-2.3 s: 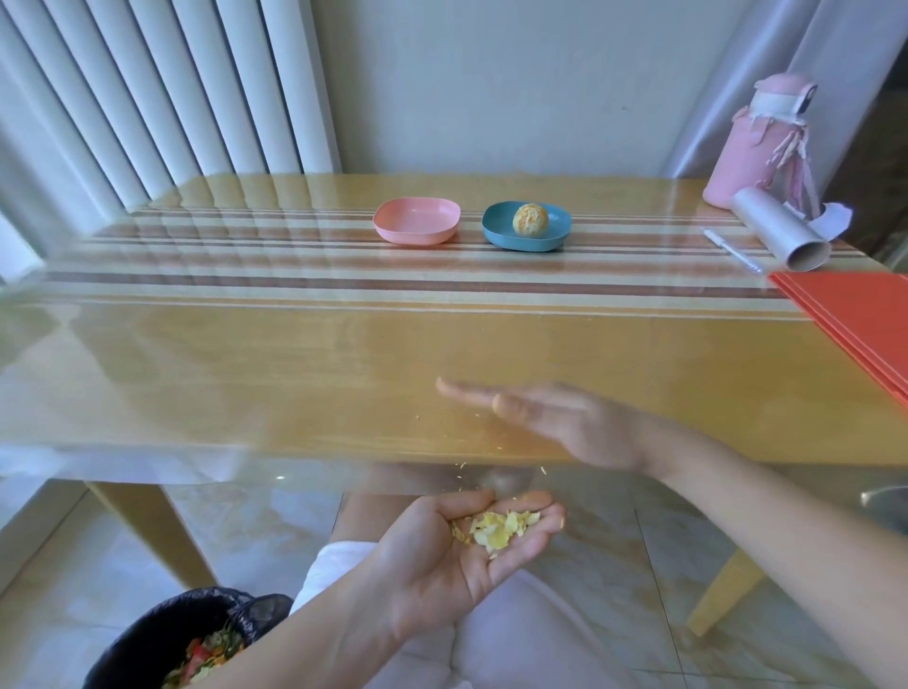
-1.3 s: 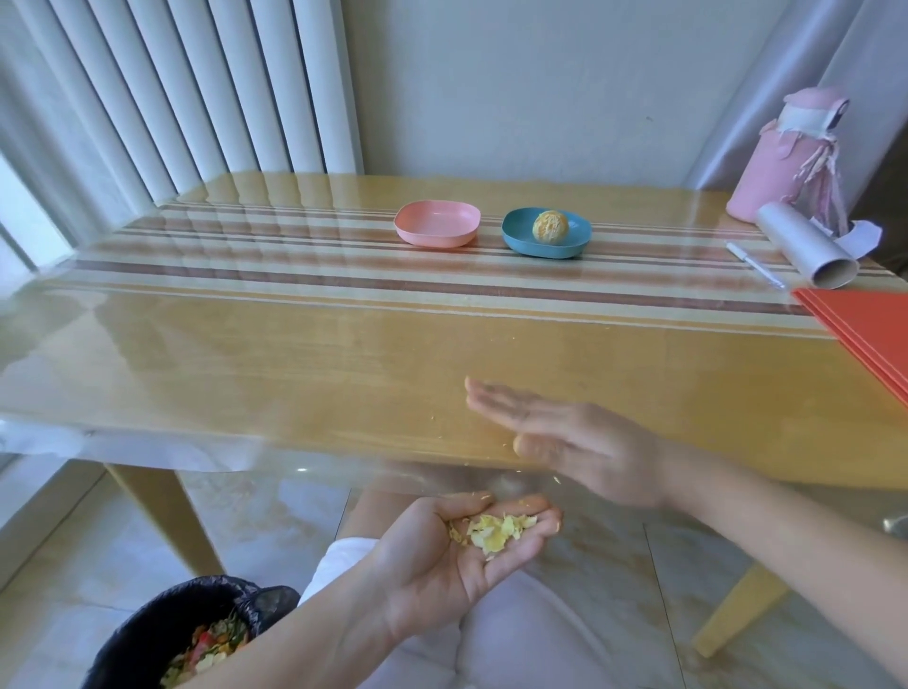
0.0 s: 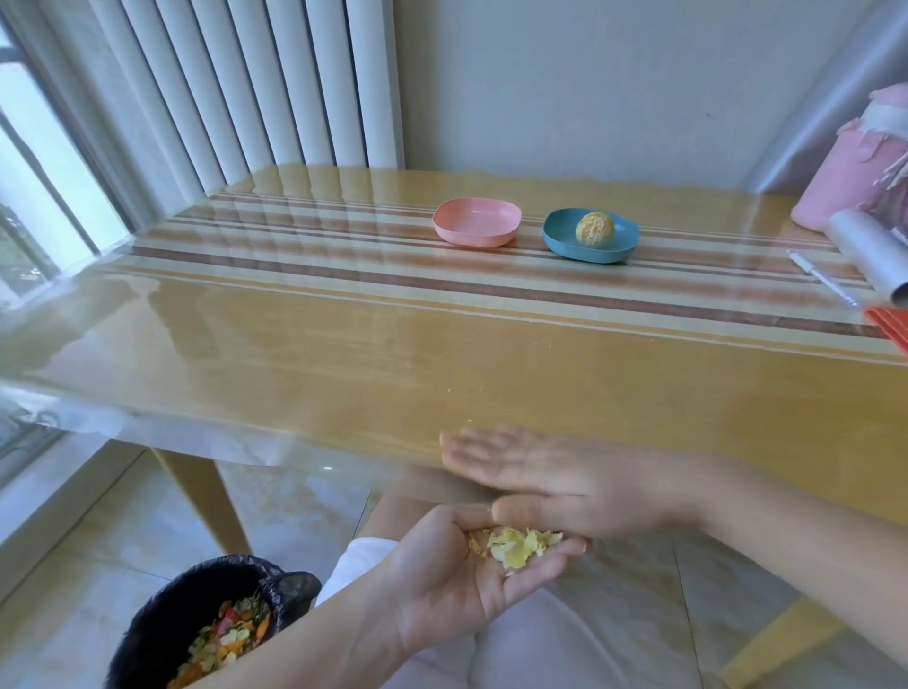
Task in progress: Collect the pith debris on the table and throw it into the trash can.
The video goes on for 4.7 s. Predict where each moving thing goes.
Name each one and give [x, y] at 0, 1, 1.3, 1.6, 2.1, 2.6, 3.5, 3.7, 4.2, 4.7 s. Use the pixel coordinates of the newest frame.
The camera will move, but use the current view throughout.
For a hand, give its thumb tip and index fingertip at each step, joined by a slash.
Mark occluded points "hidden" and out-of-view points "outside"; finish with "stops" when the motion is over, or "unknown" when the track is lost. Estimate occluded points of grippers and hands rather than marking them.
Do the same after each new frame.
pale yellow pith debris: [516, 546] [497, 541] [495, 542] [495, 545] [500, 547] [512, 552] [512, 552] [515, 553] [534, 570] [493, 558]
left hand: [531, 527]/[583, 539] [511, 521]/[565, 537] [510, 519]/[564, 537] [509, 525]/[563, 538] [516, 526]/[567, 539] [528, 530]/[578, 542] [529, 528]/[582, 540] [532, 530]/[584, 542] [550, 546]/[603, 567] [510, 533]/[562, 549]
right hand: [496, 503]/[447, 459] [486, 396]/[466, 346] [481, 475]/[441, 458] [504, 396]/[466, 397] [600, 502]/[538, 476] [605, 506]/[548, 463] [622, 523]/[574, 455] [616, 533]/[576, 462] [656, 537]/[590, 494] [473, 454]/[450, 389]

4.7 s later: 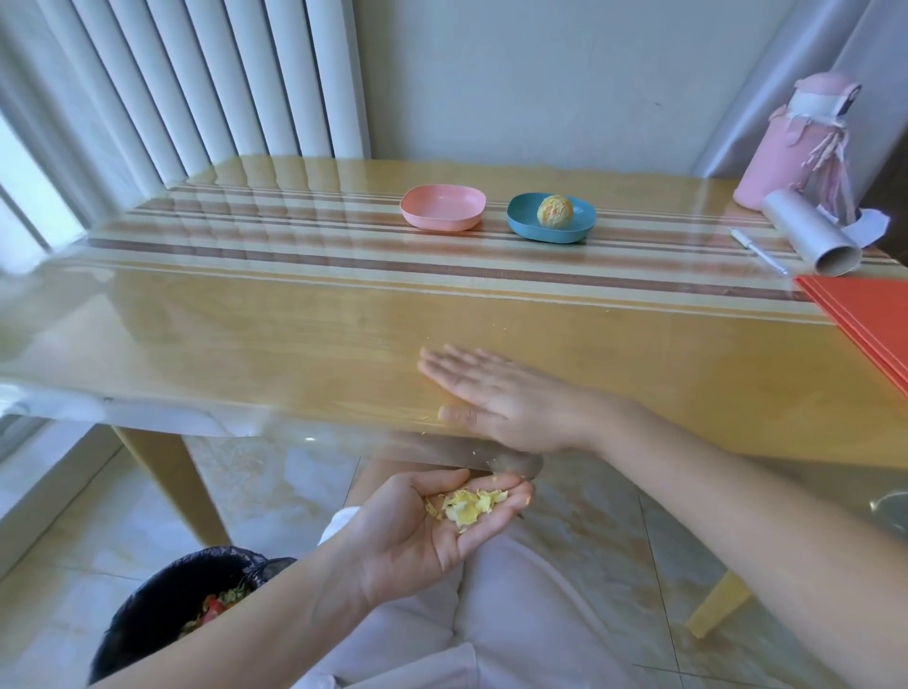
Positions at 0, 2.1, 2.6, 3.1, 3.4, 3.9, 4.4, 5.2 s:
left hand: [479, 483]/[527, 494] [21, 658]/[109, 621] outside/[59, 601] outside/[37, 558] outside/[39, 576] outside/[39, 590] outside/[54, 567] [51, 552]/[34, 571]
right hand: [443, 414]/[421, 360] outside/[33, 568] [110, 630]/[37, 585] [28, 599]/[70, 595] [88, 583]/outside [116, 596]/[24, 550] [107, 593]/outside [66, 500]/[110, 509]

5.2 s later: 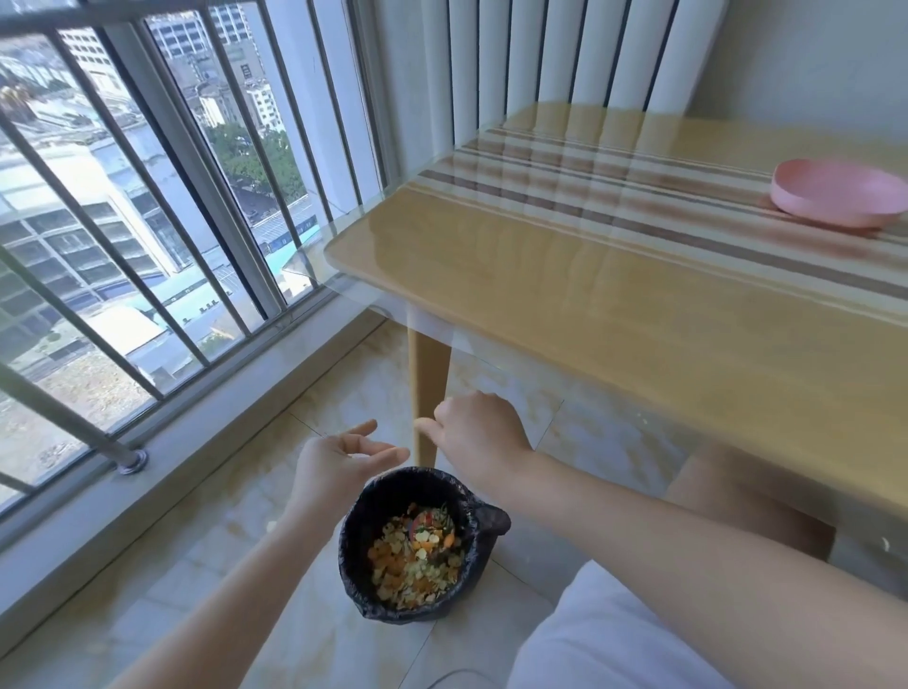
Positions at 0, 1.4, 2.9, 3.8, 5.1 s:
left hand: [410, 455]/[397, 465] [864, 476]/[868, 508] [791, 506]/[885, 547] [389, 462]/[383, 488] [413, 448]/[388, 456]
right hand: [424, 414]/[461, 438] outside [821, 503]/[788, 398] [458, 431]/[478, 455] [449, 415]/[485, 435]

